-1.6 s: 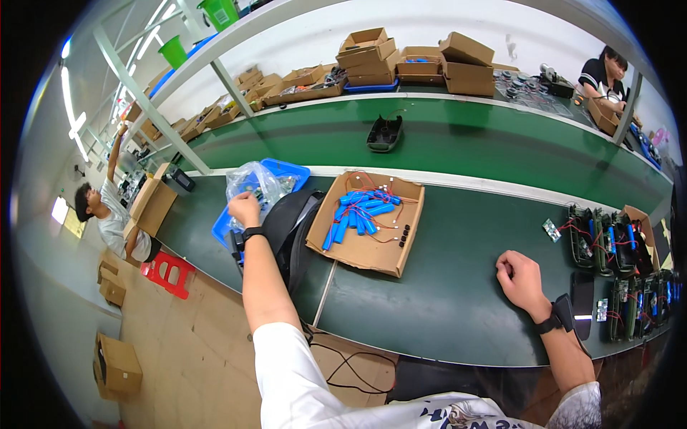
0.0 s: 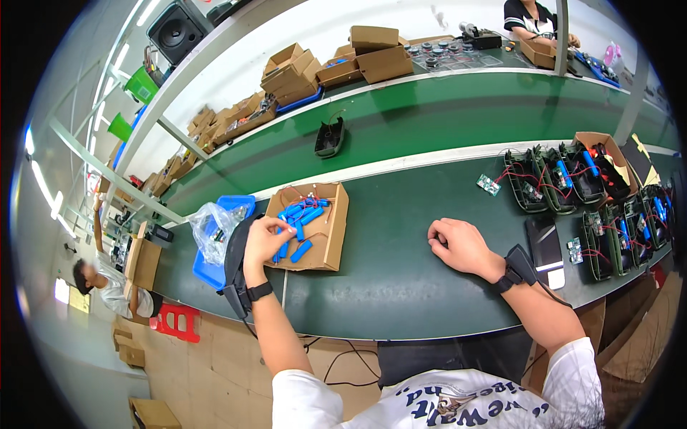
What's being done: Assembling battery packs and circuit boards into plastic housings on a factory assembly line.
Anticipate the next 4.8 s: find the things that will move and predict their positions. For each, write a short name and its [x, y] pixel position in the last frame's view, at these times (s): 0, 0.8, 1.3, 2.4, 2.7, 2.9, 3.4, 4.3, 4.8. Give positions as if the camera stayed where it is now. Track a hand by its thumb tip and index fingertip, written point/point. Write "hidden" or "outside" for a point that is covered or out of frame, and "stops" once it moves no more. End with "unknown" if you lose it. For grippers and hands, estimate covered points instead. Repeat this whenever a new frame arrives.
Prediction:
black plastic housing: [330, 138] [330, 138] [330, 138] [352, 130] [353, 134] [348, 133] [374, 152] [426, 202] [435, 206]
blue battery with red wires: hidden [255, 215] [246, 200] [466, 205] [455, 199] [443, 195] [454, 187] [668, 267] [670, 246]
left hand: [292, 232]/[288, 230] [252, 183]/[259, 187] [237, 163]/[239, 167] [371, 150]/[356, 131] [370, 150]/[360, 141] [367, 146]/[357, 141] [395, 180]/[383, 174] [437, 236]/[430, 229] [405, 227]/[384, 226]
right hand: [437, 243]/[438, 240] [437, 243]/[438, 240] [436, 243]/[437, 241] [456, 201]/[455, 176] [453, 192]/[450, 179] [446, 186]/[442, 179] [454, 177]/[447, 173] unknown

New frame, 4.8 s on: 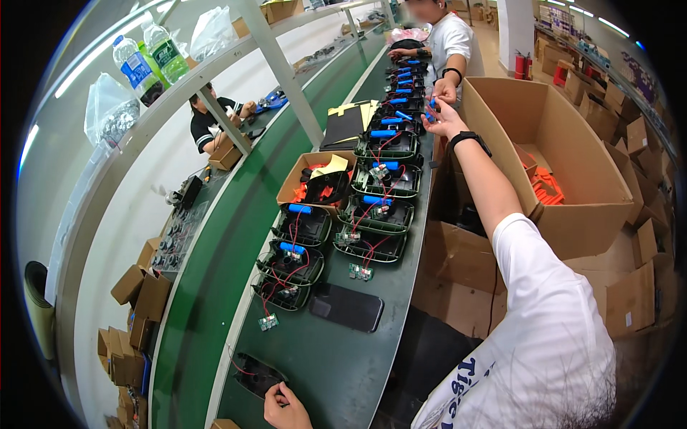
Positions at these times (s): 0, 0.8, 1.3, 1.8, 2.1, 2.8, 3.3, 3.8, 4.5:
blue battery with red wires: [429, 117] [429, 96] [425, 84] hidden hidden hidden hidden hidden hidden
blue battery with red wires: [434, 103] [440, 96] [440, 90] [354, 137] [229, 296] [252, 336] [252, 375] [248, 334] [251, 314]
left hand: [280, 389]/[273, 402] [284, 388]/[282, 394] [283, 386]/[286, 397] [272, 390]/[271, 393] [251, 389]/[253, 392] [254, 396]/[252, 396] [271, 395]/[255, 393] [269, 394]/[269, 398] [268, 395]/[269, 399]
right hand: [432, 95]/[426, 97] [441, 92]/[430, 90] [445, 85]/[434, 86] [359, 134]/[343, 147] [229, 302]/[233, 305] [244, 340]/[251, 341] [255, 386]/[251, 379] [245, 339]/[245, 337] [250, 312]/[246, 315]

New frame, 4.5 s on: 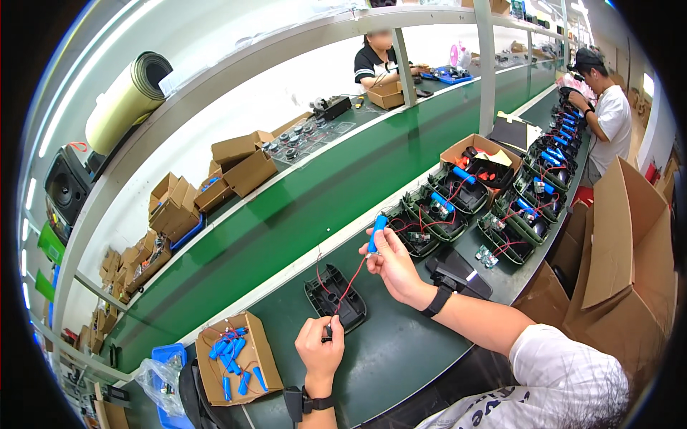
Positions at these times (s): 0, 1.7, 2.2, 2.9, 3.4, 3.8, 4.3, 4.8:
blue battery with red wires: [377, 234] [335, 313] [340, 276] [353, 269] [350, 279] [349, 273] [350, 266] [345, 266]
left hand: [334, 317]/[332, 321] [338, 311]/[337, 294] [329, 307]/[321, 299] [327, 314]/[314, 301] [335, 325]/[327, 307] [351, 337]/[339, 315] [297, 325]/[306, 327] [311, 314]/[308, 312]
right hand: [380, 231]/[369, 232] [338, 318]/[335, 321] [343, 282]/[338, 287] [357, 267]/[342, 273] [348, 284]/[339, 278] [343, 280]/[343, 275] [345, 270]/[345, 269] [340, 272]/[339, 271]

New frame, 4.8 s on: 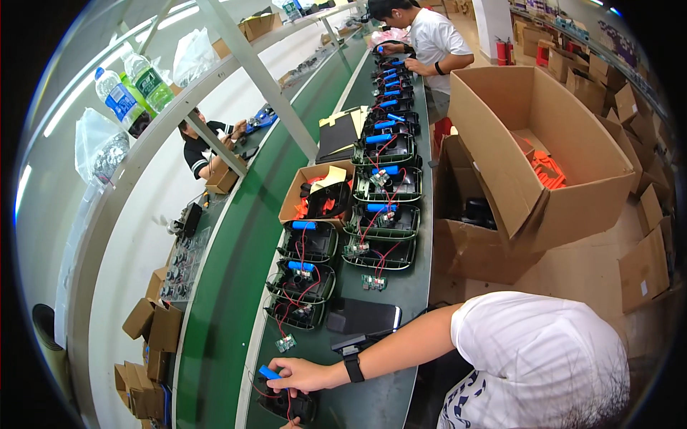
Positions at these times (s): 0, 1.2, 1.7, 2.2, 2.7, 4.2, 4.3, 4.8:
blue battery with red wires: [270, 374] [282, 358] [278, 356] [273, 348] [227, 299] [272, 415] [269, 417] outside
left hand: [288, 416]/[287, 414] [290, 419]/[295, 424] [287, 420]/[291, 423] [289, 416]/[292, 418] [286, 408]/[289, 412] [280, 414]/[279, 411] [274, 417]/[273, 414] outside
right hand: [269, 384]/[271, 379] [279, 363]/[275, 356] [278, 362]/[273, 352] [273, 353]/[269, 344] [232, 302]/[217, 283] [267, 424]/[262, 415] [265, 414]/[259, 407] [289, 364]/[294, 367]

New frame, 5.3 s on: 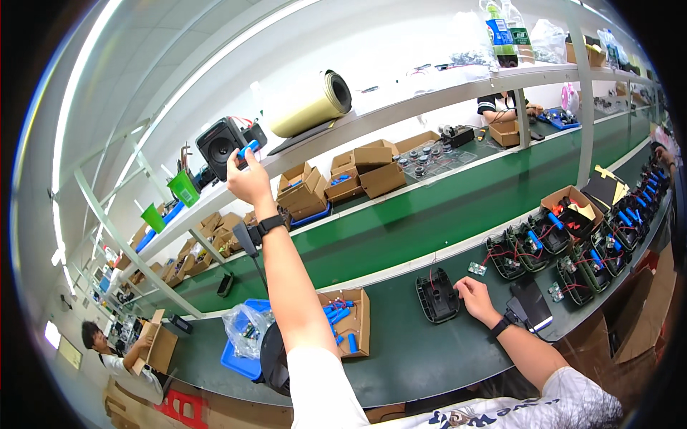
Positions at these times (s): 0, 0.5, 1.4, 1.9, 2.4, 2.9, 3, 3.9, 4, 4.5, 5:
blue battery with red wires: [247, 150] [266, 148] hidden hidden hidden hidden hidden hidden hidden hidden hidden
blue battery with red wires: [334, 343] [334, 343] [334, 340] [309, 322] [330, 304] [462, 274] [468, 267] [445, 283] stops
left hand: [247, 150]/[237, 151] [260, 147]/[254, 153] [335, 340]/[328, 336] [317, 326]/[308, 326] [339, 305]/[325, 304] [446, 298]/[441, 294] [446, 301]/[442, 299] [453, 320]/[451, 317] [452, 319]/[451, 316] [454, 319]/[453, 312] [458, 321]/[456, 314]
right hand: [459, 283]/[457, 288] [457, 284]/[455, 289] [460, 281]/[458, 288] [458, 282]/[456, 286] [456, 285]/[452, 292] [462, 267]/[454, 265] [467, 259]/[461, 256] [446, 281]/[445, 272] [445, 283]/[446, 271] [447, 285]/[446, 273] [445, 290]/[447, 275]

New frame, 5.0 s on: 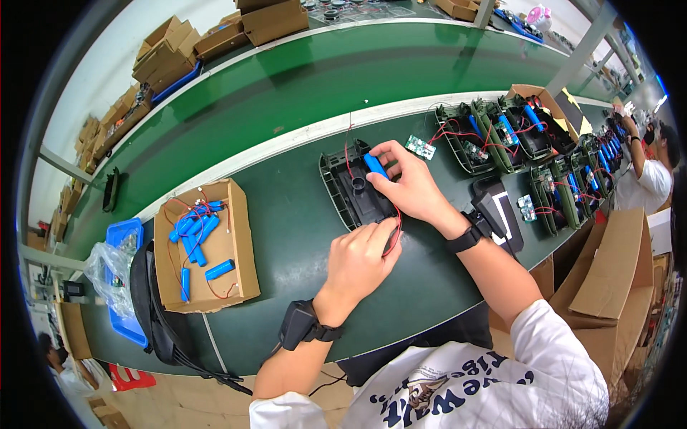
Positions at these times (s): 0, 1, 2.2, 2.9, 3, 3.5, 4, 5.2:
small green circuit board: hidden [331, 193] [346, 200] [351, 199] [352, 199] [353, 192] stops
left hand: [397, 234]/[395, 222] [328, 197]/[321, 175] [342, 203]/[344, 196] [348, 203]/[343, 186] [349, 204]/[338, 185] [361, 211]/[335, 179] [363, 214]/[340, 181] [362, 215]/[345, 201]
right hand: [372, 178]/[375, 153] [379, 197]/[370, 191] [373, 204]/[370, 199] [378, 203]/[371, 196] [378, 200]/[372, 195] [379, 202]/[375, 194] [380, 200]/[378, 185] [379, 200]/[382, 196]

